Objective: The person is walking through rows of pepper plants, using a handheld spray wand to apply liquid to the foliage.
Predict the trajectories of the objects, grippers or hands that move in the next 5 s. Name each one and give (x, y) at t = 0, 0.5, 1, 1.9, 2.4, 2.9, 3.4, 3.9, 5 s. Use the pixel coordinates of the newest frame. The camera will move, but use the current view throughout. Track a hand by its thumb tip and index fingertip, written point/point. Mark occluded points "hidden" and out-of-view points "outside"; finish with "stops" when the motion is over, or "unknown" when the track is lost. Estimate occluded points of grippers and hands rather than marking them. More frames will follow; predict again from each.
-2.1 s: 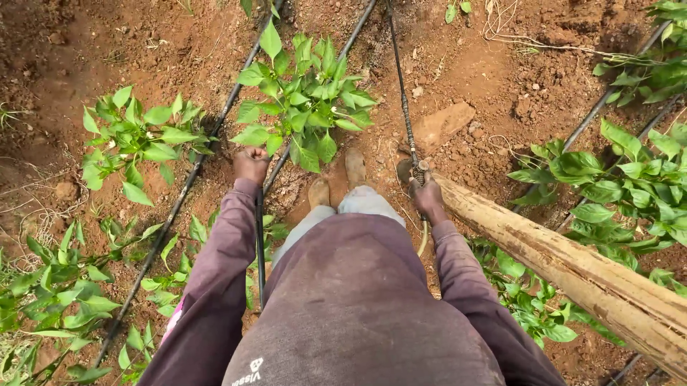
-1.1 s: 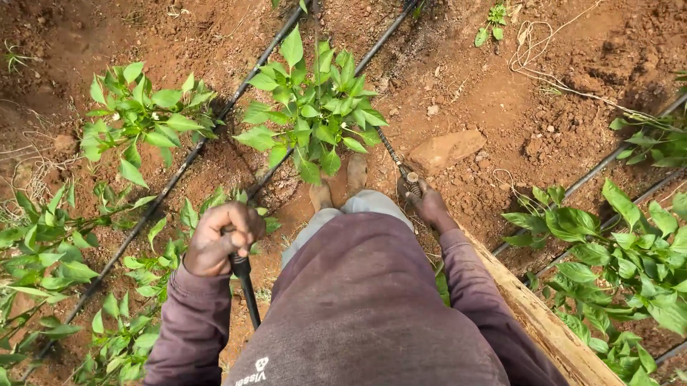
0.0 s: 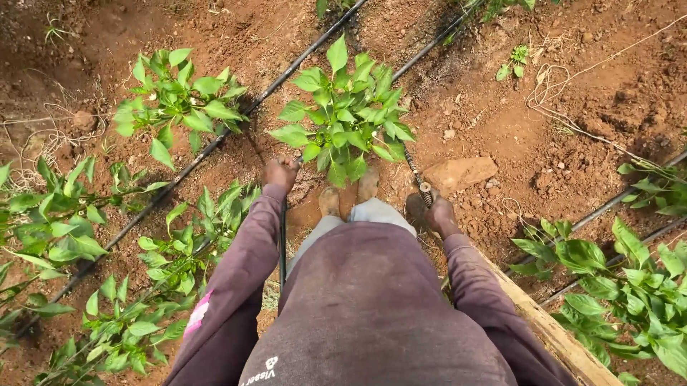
spray wand: (406, 152) (404, 155) (402, 157) (458, 155) (486, 126) (508, 112) (566, 59) (612, 31) outside
black sprayer pump lever: (282, 236) (267, 242) (267, 244) (254, 236) (330, 166) (432, 106) (386, 107) (451, 101) (520, 130)
left hand: (297, 165)/(297, 171) (290, 164)/(288, 165) (290, 163)/(289, 162) (278, 170)/(281, 174) (389, 119)/(388, 121) (502, 90)/(502, 81) (447, 44)/(447, 42) (492, 29)/(489, 28) (524, 32)/(521, 36)
right hand: (422, 209)/(426, 197) (415, 212)/(419, 207) (410, 217)/(417, 202) (420, 236)/(427, 233) (439, 204)/(455, 195) (460, 189)/(472, 183) (540, 141)/(550, 132) (598, 120)/(601, 110) (633, 63)/(623, 50)

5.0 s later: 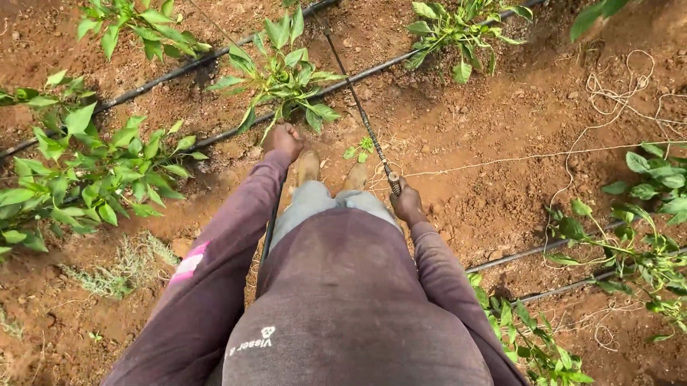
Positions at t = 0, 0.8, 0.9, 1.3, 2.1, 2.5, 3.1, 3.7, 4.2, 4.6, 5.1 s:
spray wand: (365, 118) (371, 118) (370, 119) (368, 119) (429, 112) (434, 102) (433, 100) (431, 101) (401, 109) (447, 144) (499, 131)
black sprayer pump lever: (270, 220) (267, 215) (266, 215) (266, 214) (272, 193) (273, 198) (267, 172) (263, 169) (230, 165) (273, 154) (334, 146)
left hand: (303, 140)/(300, 142) (306, 134)/(302, 137) (306, 133)/(302, 135) (307, 133)/(305, 135) (304, 122)/(306, 124) (321, 144)/(315, 138) (307, 106)/(307, 106) (308, 101)/(305, 100) (242, 113)/(243, 119) (321, 98)/(319, 103) (395, 97)/(395, 94)
right hand: (389, 195)/(394, 180) (393, 198)/(397, 182) (393, 198)/(397, 181) (393, 199)/(396, 183) (411, 179)/(424, 165) (413, 171)/(428, 157) (410, 168)/(422, 156) (406, 169)/(421, 158) (392, 197)/(405, 180) (419, 224)/(430, 216) (458, 195)/(471, 190)

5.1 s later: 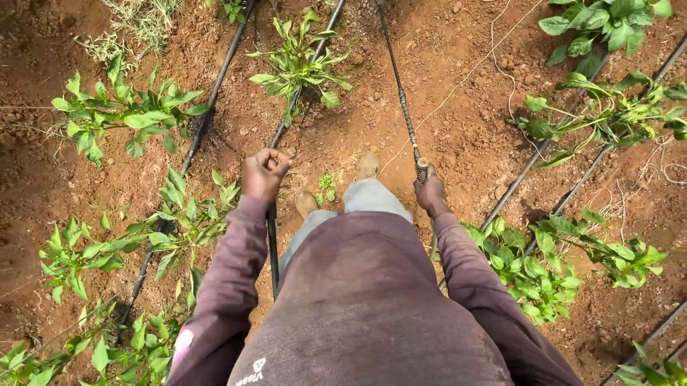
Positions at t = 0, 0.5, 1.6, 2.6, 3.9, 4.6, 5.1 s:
spray wand: (405, 105) (419, 80) (418, 81) outside outside outside outside
black sprayer pump lever: (273, 241) (303, 257) (305, 189) (343, 49) (403, 66) (403, 64) outside
left hand: (290, 165)/(287, 164) (302, 208)/(310, 214) (329, 104)/(327, 106) outside outside outside outside
right hand: (413, 182)/(423, 167) (434, 164)/(442, 149) (435, 160)/(442, 145) (475, 24)/(476, 5) outside outside outside

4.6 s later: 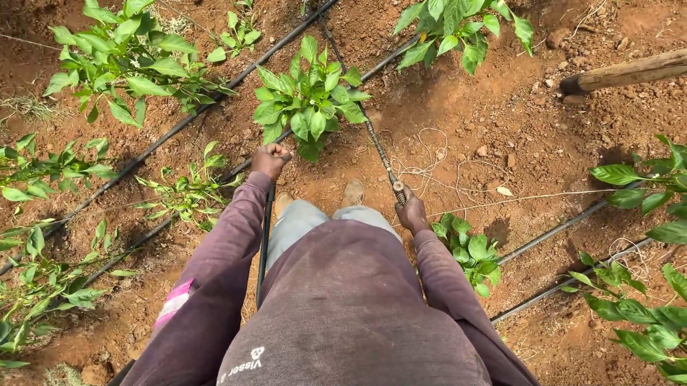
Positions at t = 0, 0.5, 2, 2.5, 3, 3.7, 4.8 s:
spray wand: (371, 131) (387, 148) (408, 178) (409, 166) (416, 159) (524, 87) (564, 71)
black sprayer pump lever: (265, 236) (242, 280) (231, 237) (262, 217) (282, 250) (359, 103) (395, 159)
left hand: (294, 154)/(291, 154) (267, 255)/(260, 255) (276, 176)/(276, 177) (312, 156)/(310, 156) (287, 215)/(285, 222) (366, 56)/(364, 64) (418, 90)/(415, 96)
right hand: (395, 205)/(398, 187) (401, 227)/(410, 207) (381, 254)/(390, 247) (394, 244)/(403, 235) (403, 241)/(416, 229) (487, 165)/(493, 168) (547, 152)/(549, 147)

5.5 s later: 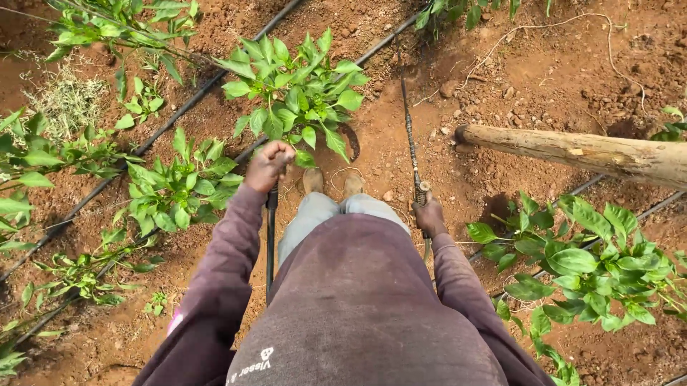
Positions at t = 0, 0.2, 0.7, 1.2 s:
spray wand: (409, 123) (375, 123) (369, 110) (373, 109)
black sprayer pump lever: (270, 236) (248, 295) (276, 237) (279, 239)
left hand: (292, 154)/(294, 154) (256, 263)/(258, 262) (282, 159)/(281, 160) (284, 162)/(282, 159)
right hand: (406, 209)/(415, 199) (404, 202)/(415, 185) (396, 186)/(399, 167) (403, 183)/(405, 166)

